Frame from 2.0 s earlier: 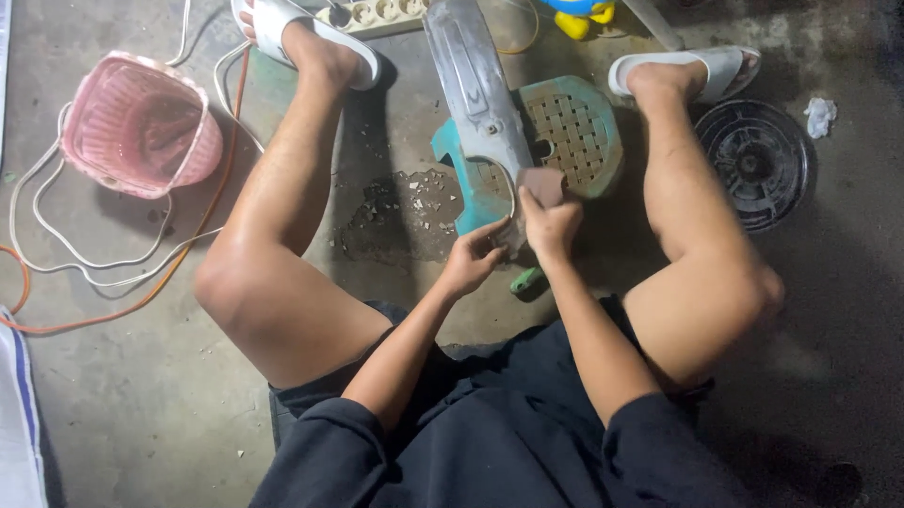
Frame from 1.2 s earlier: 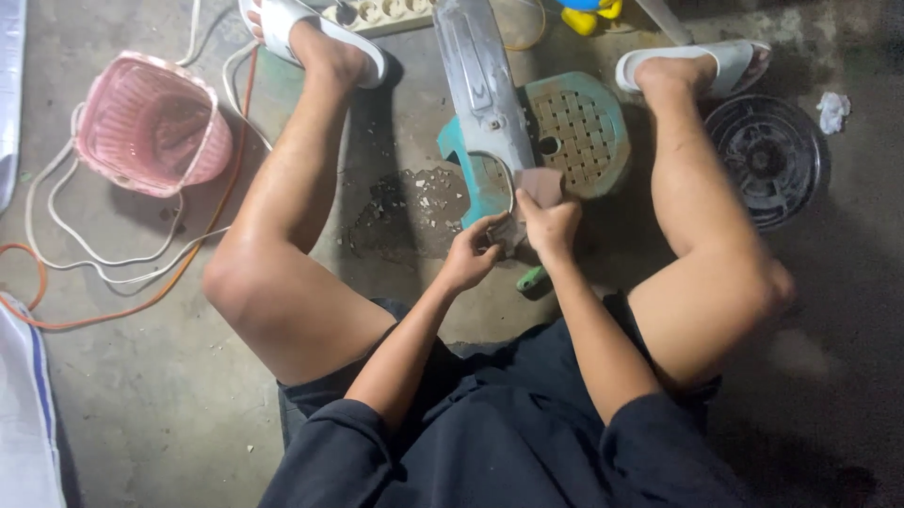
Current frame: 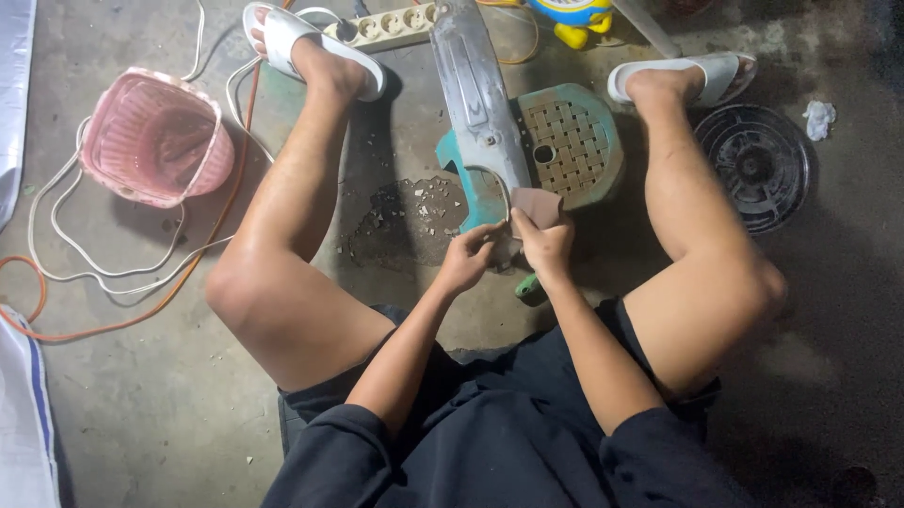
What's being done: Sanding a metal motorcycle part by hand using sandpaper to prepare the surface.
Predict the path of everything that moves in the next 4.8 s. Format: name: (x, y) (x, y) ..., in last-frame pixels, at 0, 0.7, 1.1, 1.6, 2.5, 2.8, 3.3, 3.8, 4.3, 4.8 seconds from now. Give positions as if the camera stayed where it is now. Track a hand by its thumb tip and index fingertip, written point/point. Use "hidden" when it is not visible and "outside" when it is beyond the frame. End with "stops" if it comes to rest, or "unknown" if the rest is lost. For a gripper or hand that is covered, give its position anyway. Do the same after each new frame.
brown sandpaper piece: (537, 207) (537, 199) (541, 214) (544, 221) (520, 225) (513, 229) (505, 238) (492, 245) (492, 242) (501, 249)
left hand: (494, 243)/(504, 227) (499, 238)/(506, 223) (499, 231)/(495, 208) (494, 251)/(496, 227) (489, 227)/(483, 201) (496, 230)/(495, 209) (492, 230)/(491, 217) (492, 224)/(490, 212) (487, 222)/(484, 205) (482, 229)/(494, 216)
right hand: (515, 202)/(531, 208) (540, 196)/(564, 180) (544, 209)/(553, 201) (547, 210)/(556, 207) (520, 219)/(522, 216) (511, 224)/(513, 223) (518, 213)/(507, 216) (505, 235)/(509, 230) (502, 224)/(510, 214) (513, 230)/(518, 223)

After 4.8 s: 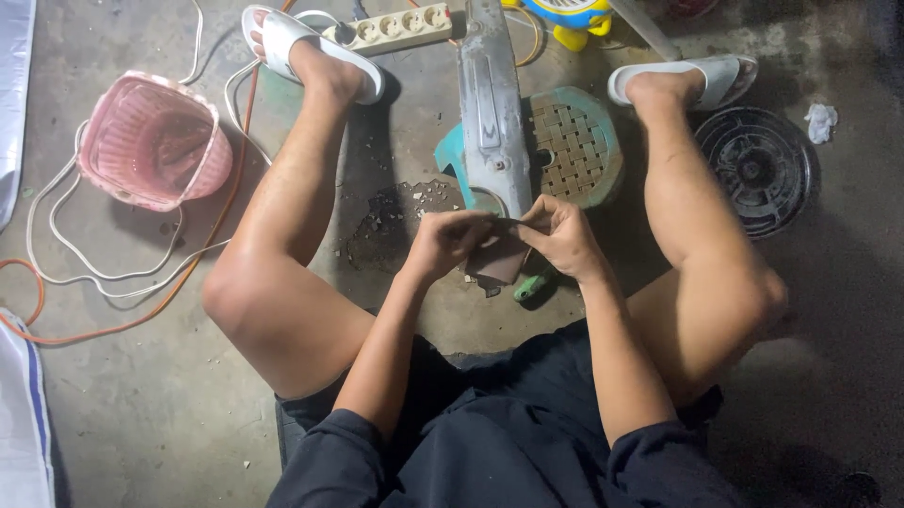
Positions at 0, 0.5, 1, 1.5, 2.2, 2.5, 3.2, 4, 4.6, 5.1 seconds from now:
brown sandpaper piece: (499, 251) (507, 246) (500, 219) (525, 208) (514, 210) (516, 224) (518, 229) (516, 215) (517, 219) (513, 206)
left hand: (479, 231)/(491, 217) (493, 226)/(485, 224) (480, 207)/(494, 215) (502, 228)/(512, 252) (499, 218)/(501, 218) (503, 221)/(503, 221) (506, 268)/(502, 223) (507, 267)/(507, 242) (504, 267)/(500, 222) (519, 272)/(496, 216)
right hand: (511, 232)/(516, 225) (509, 224)/(522, 202) (501, 236)/(506, 204) (508, 209)/(509, 210) (507, 211)/(503, 212) (509, 221)/(507, 219) (513, 230)/(520, 217) (510, 211)/(514, 216) (508, 219)/(514, 220) (502, 206)/(506, 204)

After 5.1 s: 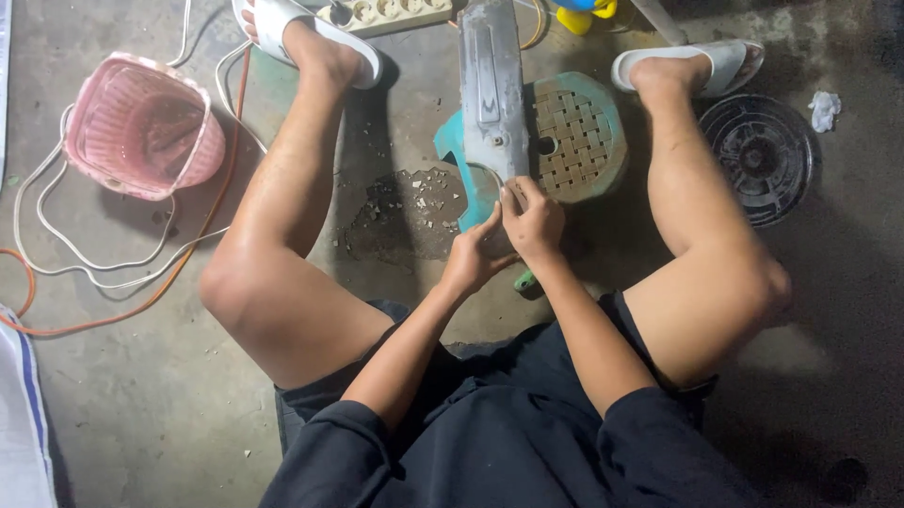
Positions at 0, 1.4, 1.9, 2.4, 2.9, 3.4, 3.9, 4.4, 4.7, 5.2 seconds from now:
long gray metal motorcycle part: (494, 113) (502, 110) (508, 110) (508, 108) (515, 110) (512, 109) (523, 109) (521, 131) (572, 147) (576, 150)
brown sandpaper piece: (516, 192) (517, 178) (521, 190) (522, 181) (521, 161) (514, 152) (503, 145) (501, 177) (507, 182) (508, 173)
left hand: (520, 260)/(499, 203) (522, 258)/(505, 204) (518, 259)/(503, 199) (517, 254)/(506, 196) (520, 255)/(506, 199) (519, 255)/(507, 194) (516, 258)/(510, 198) (503, 285)/(503, 227) (484, 282)/(479, 218) (482, 251)/(487, 197)
right hand: (505, 192)/(508, 190) (507, 176)/(512, 176) (512, 189)/(517, 195) (509, 179)/(518, 184) (507, 161)/(518, 165) (496, 155)/(506, 152) (489, 150)/(493, 143) (485, 180)/(491, 173) (494, 182)/(504, 180) (499, 172)/(508, 170)

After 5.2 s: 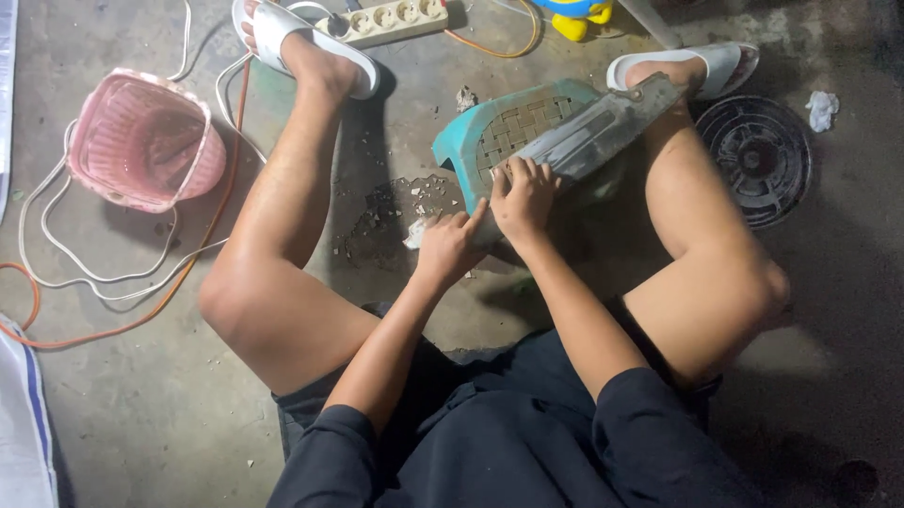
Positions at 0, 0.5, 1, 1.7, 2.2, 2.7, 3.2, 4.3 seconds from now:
right hand: (495, 174)/(504, 172) (497, 175)/(504, 176) (498, 177)/(507, 178) (503, 188)/(510, 190) (502, 172)/(511, 171) (503, 171)/(507, 174) (489, 158)/(499, 159) (507, 182)/(515, 185)

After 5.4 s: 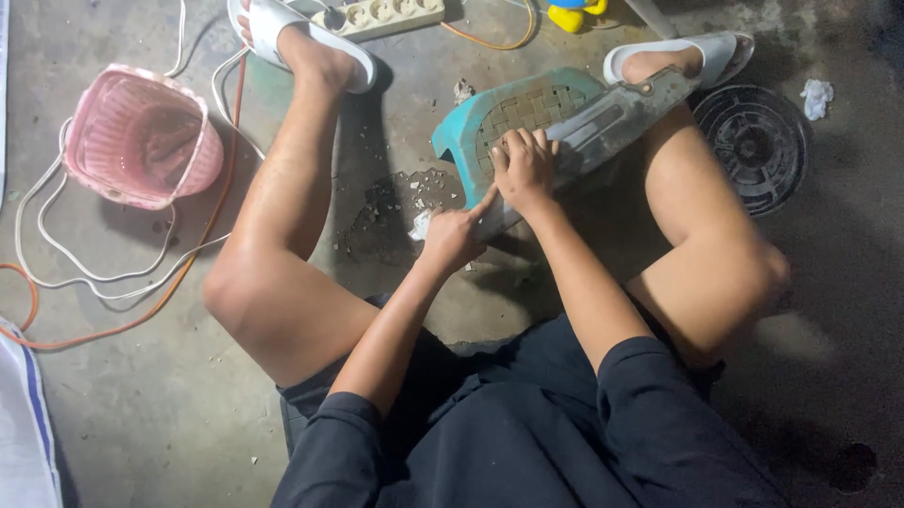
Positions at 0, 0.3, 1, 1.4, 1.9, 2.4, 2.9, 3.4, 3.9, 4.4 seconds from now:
brown sandpaper piece: (501, 150) (502, 156) (502, 160) (501, 151) (506, 158) (511, 168) (505, 158) (501, 146) (502, 154) (504, 169)
right hand: (491, 151)/(503, 148) (491, 157)/(502, 156) (495, 160)/(503, 160) (492, 151)/(505, 151) (497, 156)/(508, 159) (501, 169)/(515, 171) (496, 159)/(509, 158) (490, 149)/(503, 147) (491, 153)/(504, 153) (494, 173)/(508, 172)

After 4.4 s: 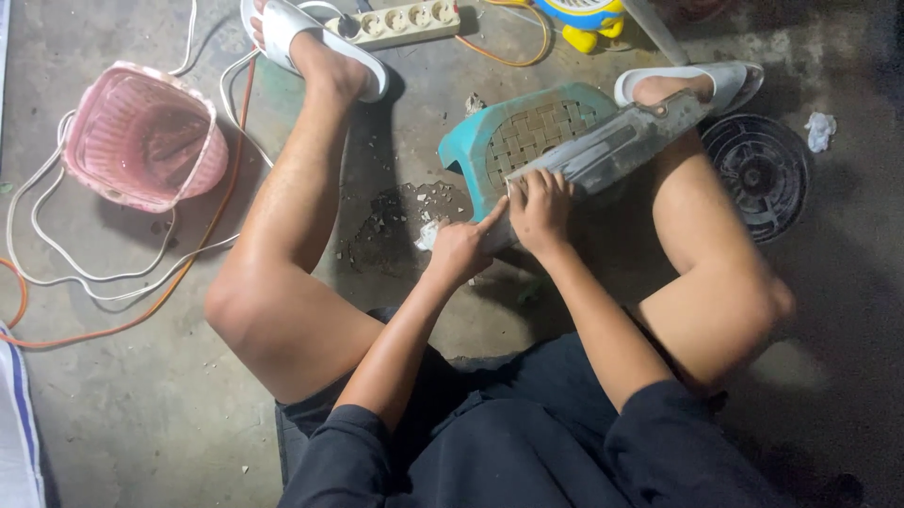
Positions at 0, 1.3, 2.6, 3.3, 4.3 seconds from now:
brown sandpaper piece: (517, 185) (510, 162) stops
right hand: (507, 188)/(521, 189) (502, 162)/(514, 164) stops

